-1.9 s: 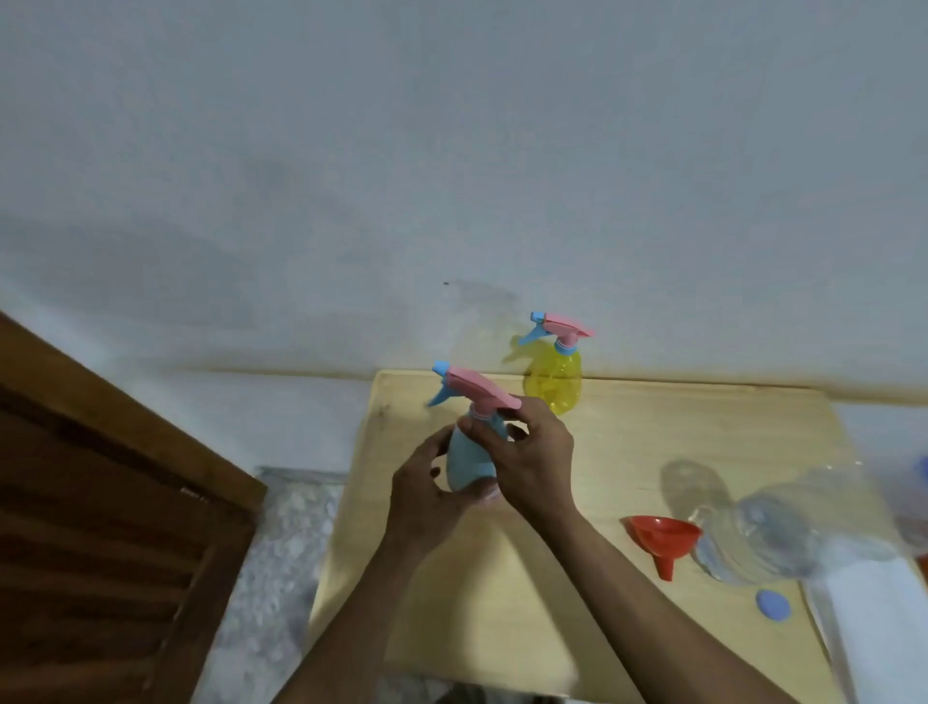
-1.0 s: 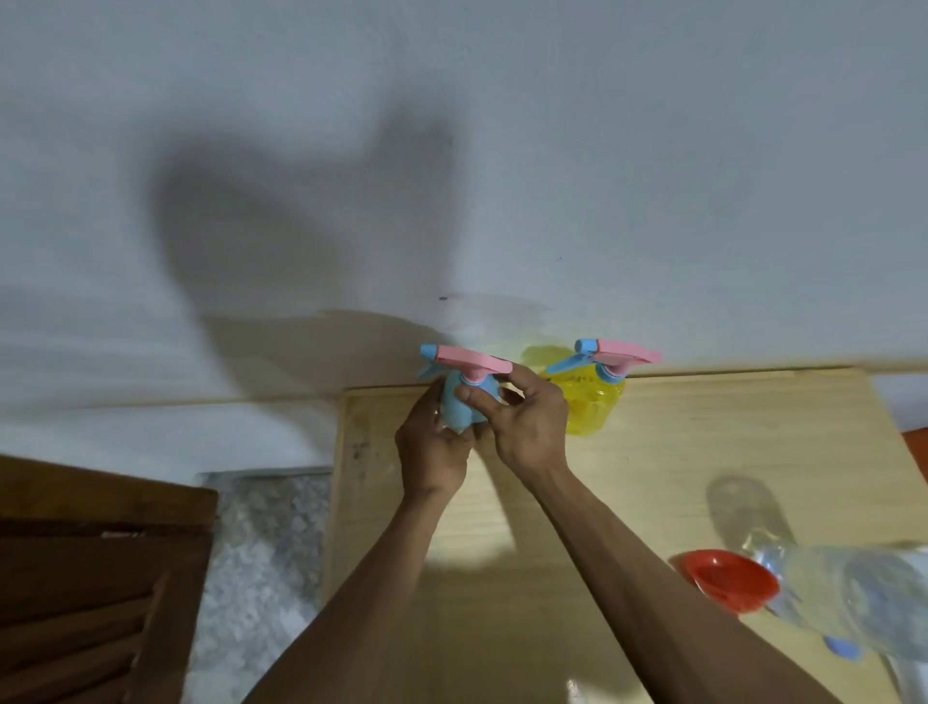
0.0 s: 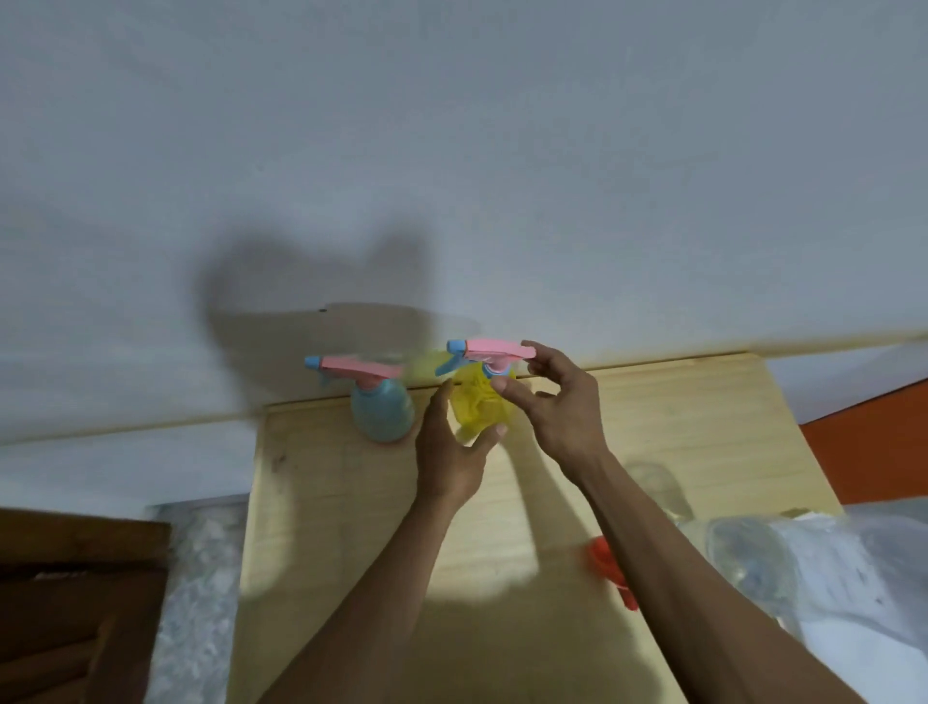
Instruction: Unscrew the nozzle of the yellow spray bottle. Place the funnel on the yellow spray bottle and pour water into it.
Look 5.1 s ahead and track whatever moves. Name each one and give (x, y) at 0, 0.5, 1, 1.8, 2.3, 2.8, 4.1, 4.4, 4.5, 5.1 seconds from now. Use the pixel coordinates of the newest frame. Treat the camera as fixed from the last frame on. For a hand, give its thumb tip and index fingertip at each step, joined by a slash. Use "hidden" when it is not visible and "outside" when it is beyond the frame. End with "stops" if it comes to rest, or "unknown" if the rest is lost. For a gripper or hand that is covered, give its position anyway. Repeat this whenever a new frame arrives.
yellow spray bottle: (481, 402) (502, 438) (519, 674) outside outside outside (479, 656) stops
pink and blue spray nozzle with tube: (489, 353) (501, 360) (482, 518) (527, 688) (495, 654) (502, 641) (512, 531) (513, 540) (520, 550) (520, 550)
red funnel: (608, 563) (608, 563) (608, 563) (608, 563) (608, 563) (608, 563) (608, 563) (608, 563) (608, 563) (620, 544)
left hand: (504, 428)/(456, 383) (520, 442)/(475, 402) (528, 646)/(475, 564) outside outside/(463, 692) outside/(461, 695) (505, 663)/(450, 604) stops
right hand: (495, 380)/(521, 345) (505, 385)/(510, 375) (493, 540)/(501, 514) (514, 702)/(508, 663) (491, 683)/(486, 635) (517, 668)/(531, 606) (524, 539)/(537, 540) (529, 547)/(543, 529) (564, 564)/(580, 528) (622, 583)/(636, 559)

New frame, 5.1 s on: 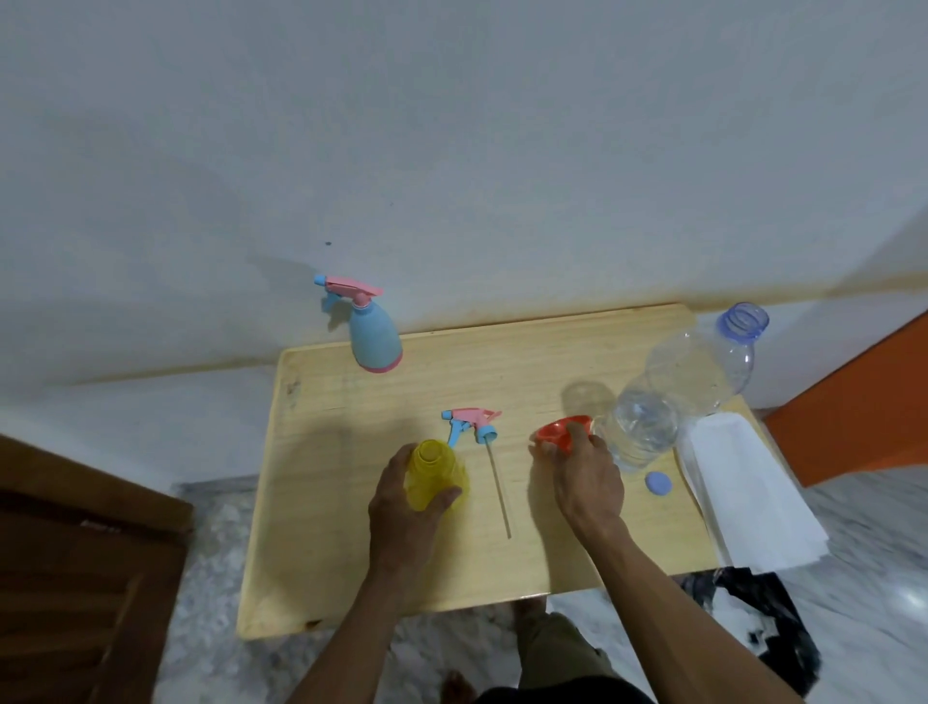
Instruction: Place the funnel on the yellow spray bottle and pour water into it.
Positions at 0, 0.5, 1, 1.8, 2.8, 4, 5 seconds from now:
red funnel: (561, 433) (477, 384) (435, 417) (428, 435) (430, 443) stops
clear plastic water bottle: (679, 388) (679, 388) (679, 388) (679, 388) (679, 391) (615, 434) (608, 435)
left hand: (457, 491)/(417, 448) (458, 491)/(413, 448) (458, 491)/(417, 450) (460, 502)/(398, 443) (466, 476)/(389, 416) (466, 477)/(395, 415) (462, 477)/(408, 419)
right hand: (552, 441)/(567, 431) (490, 427)/(499, 400) (450, 460)/(459, 427) (484, 470)/(494, 429) (648, 390)/(774, 331) (559, 464)/(511, 359) (561, 472)/(504, 375)

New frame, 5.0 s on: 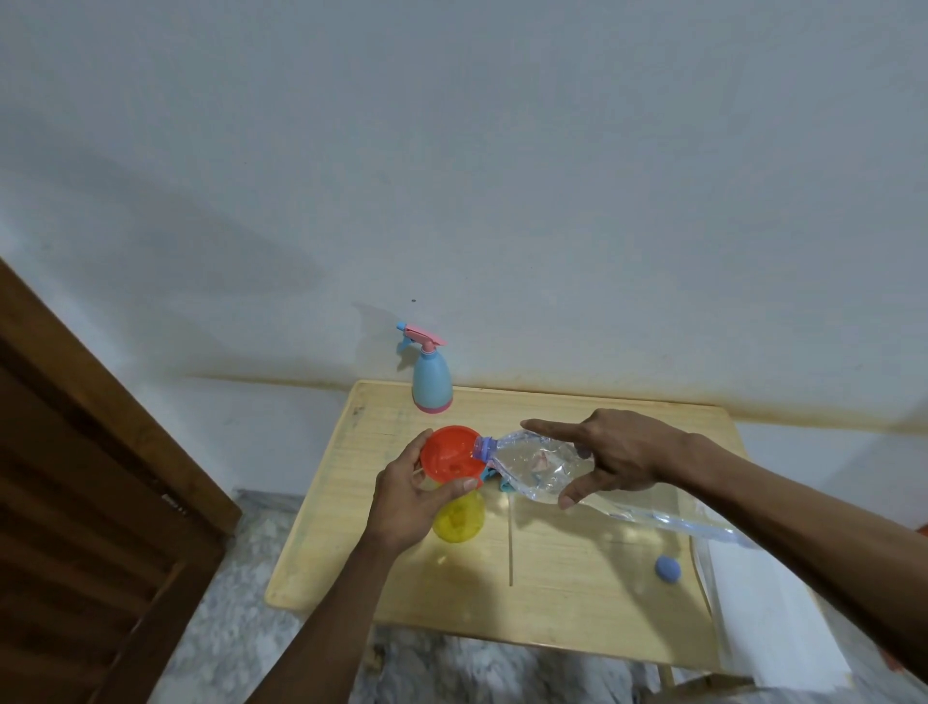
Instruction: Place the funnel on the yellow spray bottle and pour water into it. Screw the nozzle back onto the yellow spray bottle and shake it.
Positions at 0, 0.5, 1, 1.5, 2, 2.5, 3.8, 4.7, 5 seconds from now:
red funnel: (452, 456) (453, 455) (455, 456) (453, 456) (455, 456) (453, 455) (578, 529) (563, 537) (558, 539)
clear plastic water bottle: (609, 488) (610, 490) (607, 467) (662, 446) (668, 459) (665, 459) (673, 455) stops
left hand: (475, 487)/(443, 432) (477, 485)/(439, 429) (476, 490)/(434, 434) (474, 489)/(428, 431) (475, 484)/(432, 432) (474, 479)/(431, 431) (600, 550)/(569, 501) (479, 430)/(462, 400) (446, 518)/(422, 459)
right hand: (556, 499)/(525, 414) (556, 502)/(526, 414) (565, 455)/(606, 364) (624, 435)/(704, 399) (630, 451)/(714, 418) (631, 453)/(718, 421) (643, 459)/(710, 424) (546, 470)/(553, 457) (507, 461)/(524, 464)

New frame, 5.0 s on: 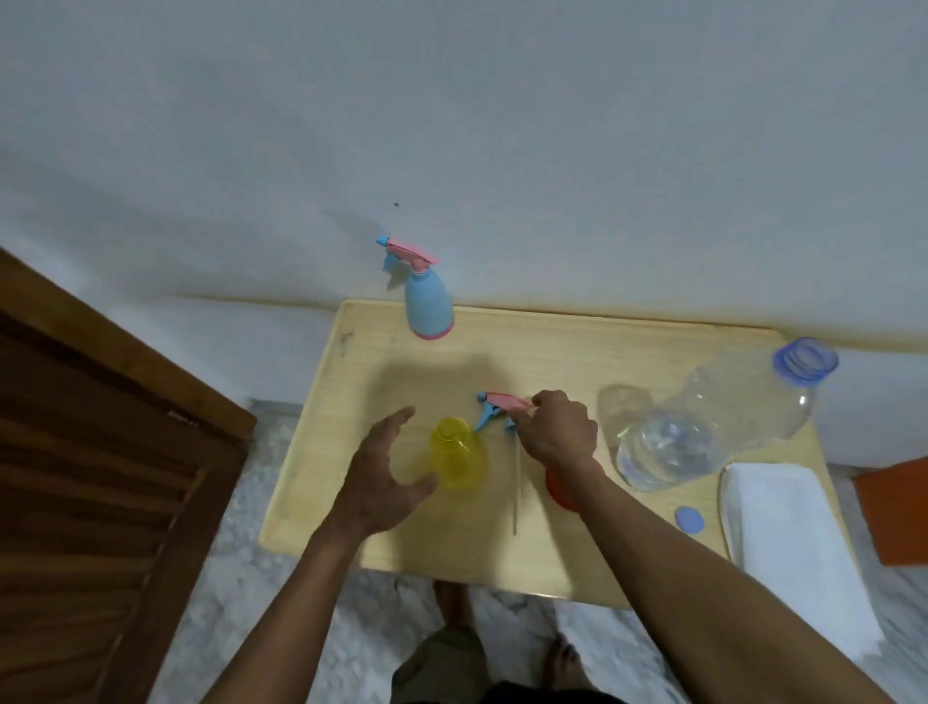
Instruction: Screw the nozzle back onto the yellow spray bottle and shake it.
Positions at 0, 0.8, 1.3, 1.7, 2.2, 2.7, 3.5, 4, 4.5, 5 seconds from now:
yellow spray bottle: (457, 454) (437, 441) (454, 522) (465, 571) (477, 589) (495, 580) (500, 560) (499, 571) (501, 569) (499, 576)
pink and blue spray nozzle with tube: (503, 406) (518, 361) (702, 217) (597, 318) (478, 439) (513, 397) (517, 390) (489, 382) (482, 376) (496, 383)
left hand: (439, 480)/(412, 409) (460, 458)/(430, 407) (485, 557)/(454, 474) (502, 623)/(468, 527) (507, 595)/(480, 503) (539, 595)/(499, 483) (533, 575)/(502, 471) (530, 604)/(504, 472) (514, 574)/(510, 485) (531, 603)/(507, 479)
right hand: (513, 407)/(533, 407) (524, 374)/(531, 401) (689, 293)/(638, 321) (603, 417)/(575, 413) (474, 527)/(474, 518) (497, 519)/(504, 460) (501, 492)/(501, 438) (491, 483)/(496, 433) (478, 443)/(459, 400) (485, 443)/(479, 399)

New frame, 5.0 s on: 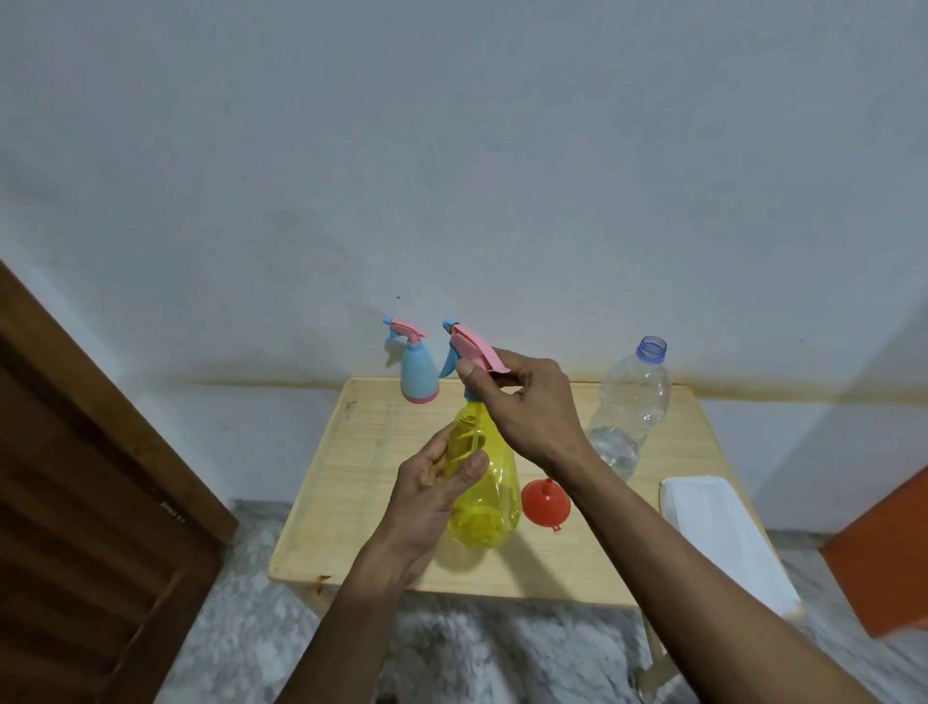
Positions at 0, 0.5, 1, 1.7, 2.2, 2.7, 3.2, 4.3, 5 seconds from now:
yellow spray bottle: (480, 476) (496, 542) (455, 675) outside outside outside outside (482, 447) (473, 360)
pink and blue spray nozzle with tube: (471, 350) (509, 403) (474, 540) outside outside outside outside (483, 370) (476, 310)
left hand: (497, 458)/(482, 420) (504, 515)/(497, 484) (467, 644)/(470, 583) outside outside outside outside/(324, 668) (498, 469)/(477, 425) (488, 376)/(475, 351)
right hand: (466, 359)/(462, 346) (487, 393)/(478, 384) (467, 475)/(460, 508) (487, 699)/outside (442, 701)/outside (463, 657)/(478, 700) (412, 619)/(410, 670) (479, 399)/(495, 384) (475, 332)/(483, 329)

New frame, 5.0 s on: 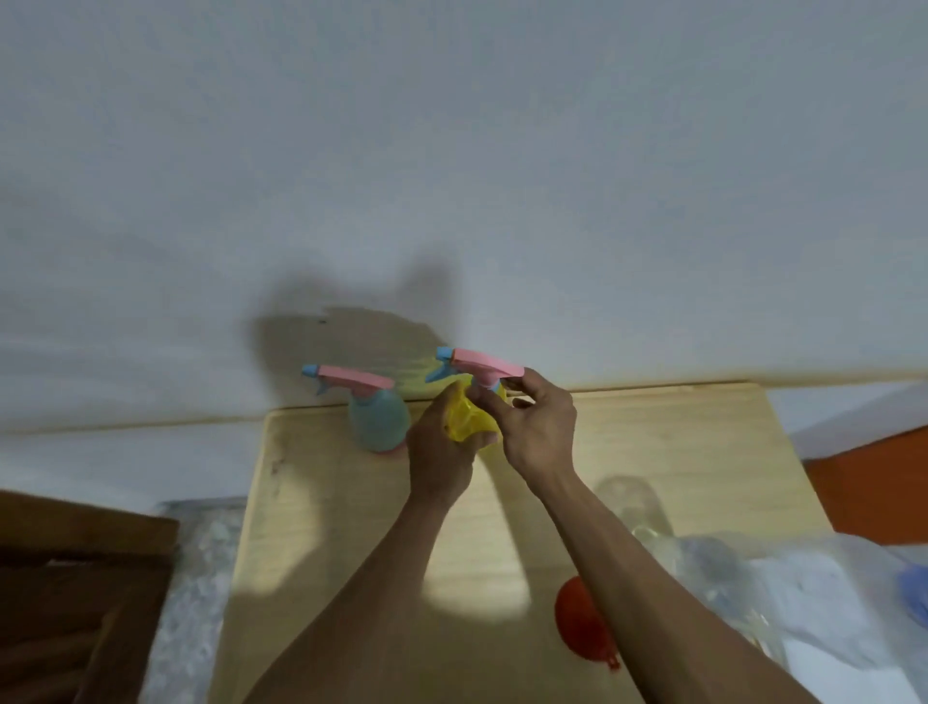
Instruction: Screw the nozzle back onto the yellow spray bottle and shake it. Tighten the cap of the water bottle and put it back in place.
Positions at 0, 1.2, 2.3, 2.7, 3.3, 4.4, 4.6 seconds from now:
yellow spray bottle: (468, 414) (494, 425) stops
pink and blue spray nozzle with tube: (478, 367) (495, 392) stops
red funnel: (583, 620) (639, 678) outside stops
clear plastic water bottle: (798, 595) (798, 595) (776, 595) (777, 604) (781, 609) (772, 603) (774, 604)
blue bottle cap: (724, 645) (724, 645) outside (915, 562) (896, 558) (891, 552) (901, 558)
left hand: (495, 437)/(467, 388) (582, 601)/(535, 550) (889, 652)/(826, 556) (904, 657)/(816, 550) outside/(811, 542) (892, 661)/(811, 548) (900, 659)/(822, 548)
right hand: (473, 385)/(485, 373) (667, 678)/(669, 674) outside outside outside/(892, 555) outside/(893, 544) outside/(923, 572)

